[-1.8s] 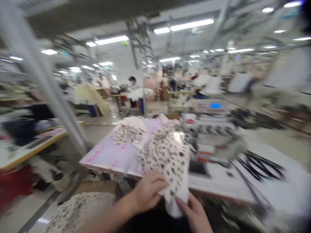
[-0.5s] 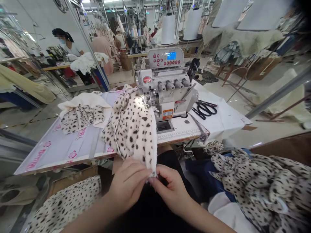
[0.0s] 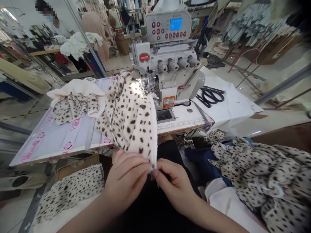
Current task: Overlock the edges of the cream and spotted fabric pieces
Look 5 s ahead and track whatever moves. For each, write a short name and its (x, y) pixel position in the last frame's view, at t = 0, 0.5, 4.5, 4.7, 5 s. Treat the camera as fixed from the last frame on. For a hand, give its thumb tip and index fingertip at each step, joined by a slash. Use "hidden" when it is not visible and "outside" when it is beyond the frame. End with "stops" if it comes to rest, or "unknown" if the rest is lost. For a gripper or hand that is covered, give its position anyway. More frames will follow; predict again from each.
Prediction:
spotted fleece piece with cream lining: (130, 118) (131, 117) (116, 83) (114, 89) (110, 87)
right hand: (154, 170)/(154, 182) (159, 162)/(157, 180) (152, 101)/(146, 101) (151, 101)/(146, 101) (152, 103)/(147, 104)

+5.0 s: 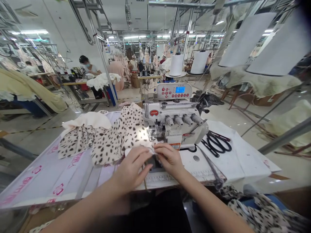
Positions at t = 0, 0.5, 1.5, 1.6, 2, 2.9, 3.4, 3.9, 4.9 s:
spotted fleece piece with cream lining: (121, 136) (119, 134) (111, 130) (110, 136) (96, 216) outside outside outside outside
left hand: (147, 166)/(151, 159) (144, 151)/(150, 149) (129, 129)/(130, 132) (106, 166)/(109, 168) outside outside unknown
right hand: (158, 153)/(154, 154) (157, 152)/(152, 154) (166, 167)/(164, 164) (165, 172)/(163, 169) (123, 183)/(129, 164) outside outside outside (77, 219)/(87, 202)

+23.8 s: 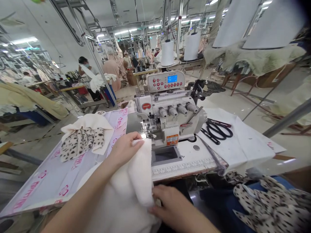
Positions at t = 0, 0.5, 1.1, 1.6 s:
right hand: (150, 203)/(147, 201) (152, 142)/(152, 143) (150, 143)/(150, 137) (152, 139)/(153, 141)

